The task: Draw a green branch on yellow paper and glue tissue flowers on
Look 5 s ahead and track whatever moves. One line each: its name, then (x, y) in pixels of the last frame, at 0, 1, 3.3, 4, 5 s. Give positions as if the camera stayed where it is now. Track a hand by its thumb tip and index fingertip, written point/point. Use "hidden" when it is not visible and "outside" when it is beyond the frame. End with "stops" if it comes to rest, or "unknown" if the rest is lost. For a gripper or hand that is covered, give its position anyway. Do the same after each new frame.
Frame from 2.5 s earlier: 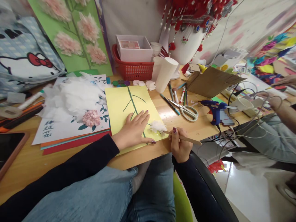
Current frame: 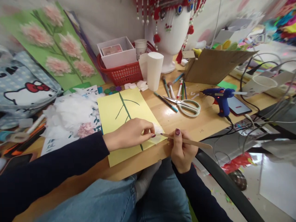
pointed wooden stick: (186, 141) (173, 142) (178, 147) (179, 143) (168, 141)
small white tissue piece: (156, 136) (151, 131) hidden hidden hidden
small white tissue piece: hidden hidden (137, 145) (152, 136) (150, 134)
left hand: (152, 134)/(152, 138) (143, 147)/(139, 121) (133, 142)/(133, 146) (148, 133)/(147, 136) (142, 144)/(141, 121)
right hand: (176, 132)/(169, 139) (159, 134)/(157, 136) (164, 139)/(160, 144) (167, 135)/(160, 137) (155, 135)/(152, 137)

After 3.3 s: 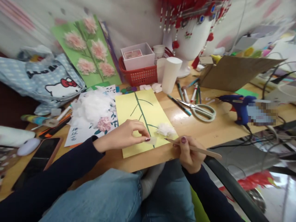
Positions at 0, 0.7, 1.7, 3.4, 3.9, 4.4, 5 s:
pointed wooden stick: (192, 148) (194, 145) (182, 141) hidden hidden (203, 128) (195, 141)
small white tissue piece: (152, 141) (165, 136) (164, 133) hidden hidden hidden hidden
small white tissue piece: hidden hidden hidden hidden hidden (85, 123) (154, 145)
left hand: (148, 138)/(148, 141) (161, 132)/(160, 135) (155, 142)/(154, 121) (75, 127)/(70, 127) (73, 126)/(73, 127) (80, 127)/(82, 123) (150, 141)/(152, 143)
right hand: (179, 138)/(173, 143) (182, 135)/(173, 137) (170, 134)/(166, 136) unknown

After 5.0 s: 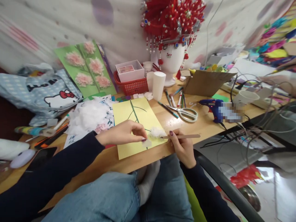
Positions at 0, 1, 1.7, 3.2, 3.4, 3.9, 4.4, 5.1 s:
pointed wooden stick: (181, 137) (180, 141) (182, 135) (189, 135) (188, 135) (189, 136) (183, 137) (187, 139)
small white tissue piece: (148, 142) (161, 136) hidden hidden hidden hidden hidden hidden
small white tissue piece: hidden hidden hidden hidden hidden (74, 118) (122, 118) (152, 142)
left hand: (144, 139)/(145, 141) (153, 141)/(152, 124) (151, 147)/(146, 124) unknown
right hand: (171, 132)/(170, 140) (171, 135)/(167, 139) (177, 129)/(171, 135) (181, 130)/(178, 132) (181, 129)/(178, 132) (182, 128)/(178, 133) (177, 131)/(172, 139) (184, 132)/(175, 138)

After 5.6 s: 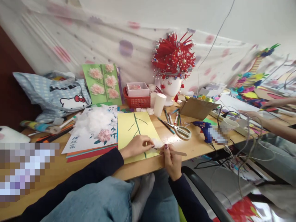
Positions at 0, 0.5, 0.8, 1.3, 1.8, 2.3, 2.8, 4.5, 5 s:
pointed wooden stick: (173, 152) (170, 153) (168, 151) (170, 146) (168, 149) (174, 148) (182, 146) hidden (167, 157)
small white tissue piece: hidden hidden hidden hidden hidden hidden hidden (106, 118) (141, 143)
left hand: (153, 146)/(153, 146) (152, 157)/(151, 136) stops
right hand: (166, 146)/(161, 152) (162, 147)/(158, 151) (160, 146)/(157, 151) (163, 141)/(159, 147) (161, 144)/(158, 149) (169, 141)/(164, 147) (179, 138)/(172, 145) unknown

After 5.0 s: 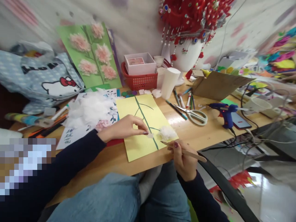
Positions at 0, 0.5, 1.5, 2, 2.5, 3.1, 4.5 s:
pointed wooden stick: (183, 152) (192, 148) (184, 144) (183, 132) (180, 132) (192, 137) (204, 135)
small white tissue piece: (150, 136) (163, 137) (164, 135) hidden hidden hidden hidden
left hand: (147, 133)/(148, 135) (158, 137)/(159, 139) (160, 143)/(166, 123) (160, 144)/(165, 123) (160, 143)/(165, 126) (159, 144)/(164, 125) (144, 128)/(148, 123)
right hand: (175, 143)/(168, 145) (186, 139)/(176, 143) (174, 136)/(170, 141) (175, 125)/(171, 133) (171, 126)/(169, 133) (187, 130)/(176, 138) (201, 130)/(190, 127)

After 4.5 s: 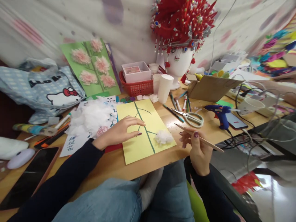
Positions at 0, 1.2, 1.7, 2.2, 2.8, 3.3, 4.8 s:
pointed wooden stick: (199, 138) (145, 129) (149, 129) (167, 128) stops
blue hot glue gun: (220, 113) (222, 112) hidden hidden (193, 151) (192, 150) (187, 152)
left hand: (142, 133)/(146, 128) (145, 131)/(143, 137) (151, 141)/(149, 132) (169, 148)/(165, 129) (168, 138)/(161, 135) stops
right hand: (195, 132)/(186, 130) (213, 113)/(223, 116) unknown

